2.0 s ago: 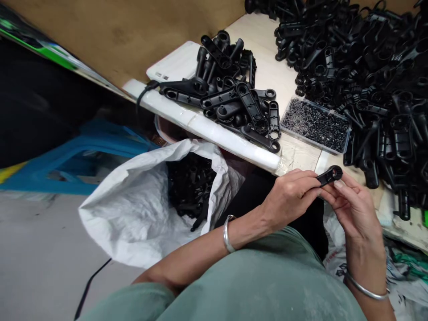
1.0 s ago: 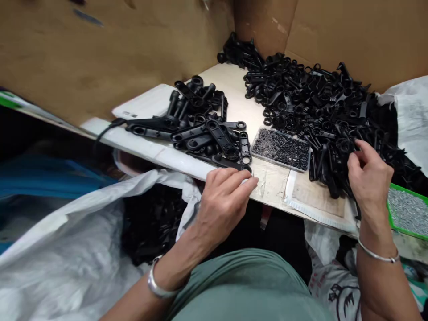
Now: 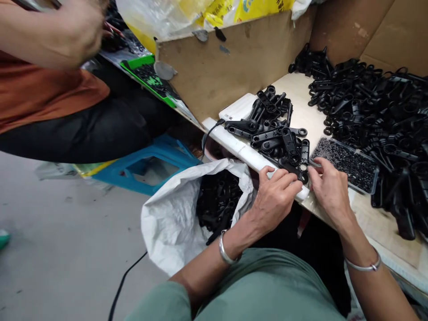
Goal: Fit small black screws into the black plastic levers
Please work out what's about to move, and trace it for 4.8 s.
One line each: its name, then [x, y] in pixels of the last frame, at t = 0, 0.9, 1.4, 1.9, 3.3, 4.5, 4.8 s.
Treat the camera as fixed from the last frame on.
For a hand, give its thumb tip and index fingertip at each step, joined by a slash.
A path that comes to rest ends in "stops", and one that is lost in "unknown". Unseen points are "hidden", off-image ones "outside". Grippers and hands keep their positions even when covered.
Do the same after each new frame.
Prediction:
black plastic lever: [293, 171] [296, 174] [326, 202] [331, 210] [332, 203] [339, 218] [341, 217]
black plastic lever: [304, 154] [309, 157] [346, 202] [353, 207] [353, 198] [343, 196] [345, 198]
left hand: [298, 184]/[299, 188] [291, 172]/[287, 176] [324, 190]/[317, 195] [297, 152]/[298, 156] [307, 176]/[304, 168] [334, 212]/[325, 218] [336, 214]/[326, 219]
right hand: [311, 167]/[311, 161] [318, 168]/[313, 163] [361, 216]/[348, 203] [352, 223]/[349, 208] [344, 212]/[341, 201] [355, 211]/[348, 200] [370, 224]/[365, 215]

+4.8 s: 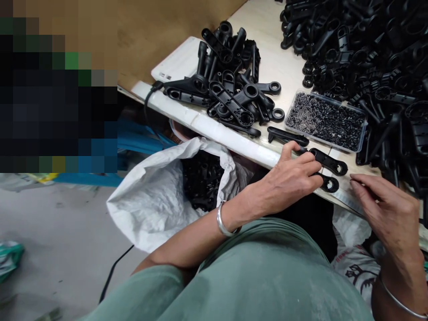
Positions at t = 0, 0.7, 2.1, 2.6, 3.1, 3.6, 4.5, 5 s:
small black screw: hidden hidden hidden hidden hidden [352, 110] [351, 129] [347, 155]
left hand: [317, 179]/[308, 185] [316, 180]/[309, 186] [292, 102]/[298, 117] [313, 108]/[315, 122] [310, 112]/[313, 123] unknown
right hand: [354, 184]/[349, 176] [347, 180]/[342, 173] [329, 128]/[325, 134] [332, 128]/[328, 134] [329, 120]/[326, 129] [347, 111]/[346, 124] [350, 132]/[345, 136] [354, 157]/[354, 150]

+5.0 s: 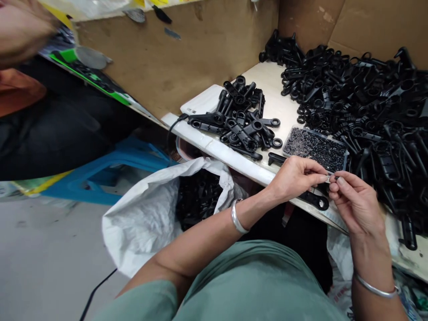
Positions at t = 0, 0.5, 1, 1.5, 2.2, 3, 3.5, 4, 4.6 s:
black plastic lever: [312, 199] [312, 199] [312, 199] [312, 199] [312, 199] [313, 200] [322, 206] [324, 207] [327, 208]
small black screw: [331, 178] [333, 183] [332, 185] [331, 186] [329, 184] [336, 197] [333, 209] [336, 210] [332, 214]
left hand: [327, 179]/[331, 178] [332, 184]/[336, 185] [330, 185]/[332, 187] [329, 186]/[332, 187] [328, 186]/[332, 187] [311, 195]/[314, 195] [311, 201]/[314, 204] [320, 202]/[325, 203] [318, 202]/[323, 207]
right hand: [335, 180]/[336, 174] [337, 186]/[337, 180] [336, 188]/[336, 182] [330, 186]/[333, 182] [329, 184]/[332, 181] [335, 196]/[334, 197] [334, 211]/[333, 212] [338, 212]/[336, 214] [333, 217]/[331, 218]

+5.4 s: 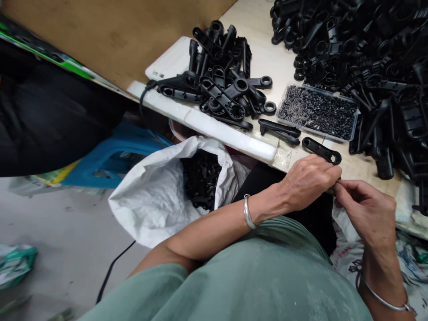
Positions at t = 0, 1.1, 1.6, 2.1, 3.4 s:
black plastic lever: [330, 185] [328, 177] [327, 175] [324, 177] [331, 177]
left hand: [330, 174]/[330, 179] [322, 180]/[329, 178] [323, 179]/[329, 180] [324, 180]/[332, 179] [329, 185]/[336, 176]
right hand: [336, 184]/[334, 189] [339, 182]/[334, 184] [330, 183]/[328, 185] [332, 179]/[331, 184] [331, 178]/[340, 167]

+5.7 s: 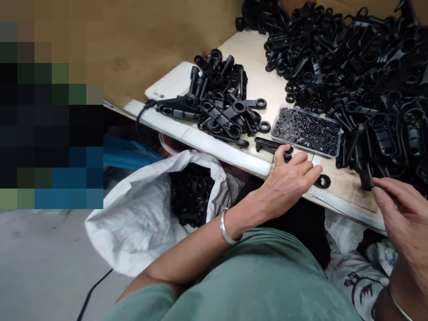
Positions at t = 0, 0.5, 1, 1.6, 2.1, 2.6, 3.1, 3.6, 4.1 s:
small black screw: hidden hidden hidden hidden [325, 139] [322, 140] [323, 144] [334, 148] [326, 151]
left hand: [305, 173]/[314, 175] [289, 159]/[292, 165] [288, 131]/[293, 143] [291, 134]/[296, 144] [286, 121]/[291, 132] [299, 126]/[305, 128] [305, 135]/[312, 131] unknown
right hand: [374, 193]/[372, 183] [325, 149]/[317, 147] [321, 141]/[320, 146] [320, 140]/[317, 146] [325, 140]/[323, 138] [320, 142]/[322, 138] [324, 145]/[325, 142] [334, 148]/[337, 146] [325, 151]/[327, 149]

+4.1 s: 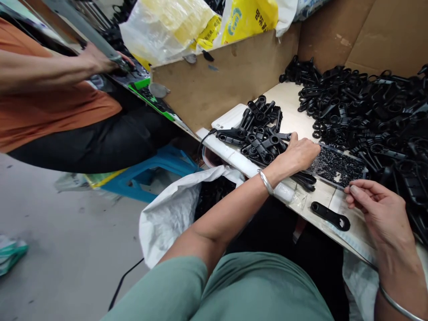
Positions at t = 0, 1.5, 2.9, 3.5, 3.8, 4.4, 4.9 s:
small black screw: [349, 186] [346, 182] [329, 162] [330, 163] [339, 174] [355, 199] [355, 202]
left hand: [305, 156]/[309, 160] [320, 159]/[325, 159] [326, 164]/[326, 159] [322, 163]/[333, 153] [333, 176]/[341, 169] [352, 198]/[355, 187] [353, 202]/[357, 193]
right hand: [348, 187]/[350, 184] [347, 185]/[348, 179] [326, 164]/[332, 162] [328, 165]/[335, 164] [338, 178]/[342, 175] [357, 206]/[361, 199] [355, 207]/[359, 201]

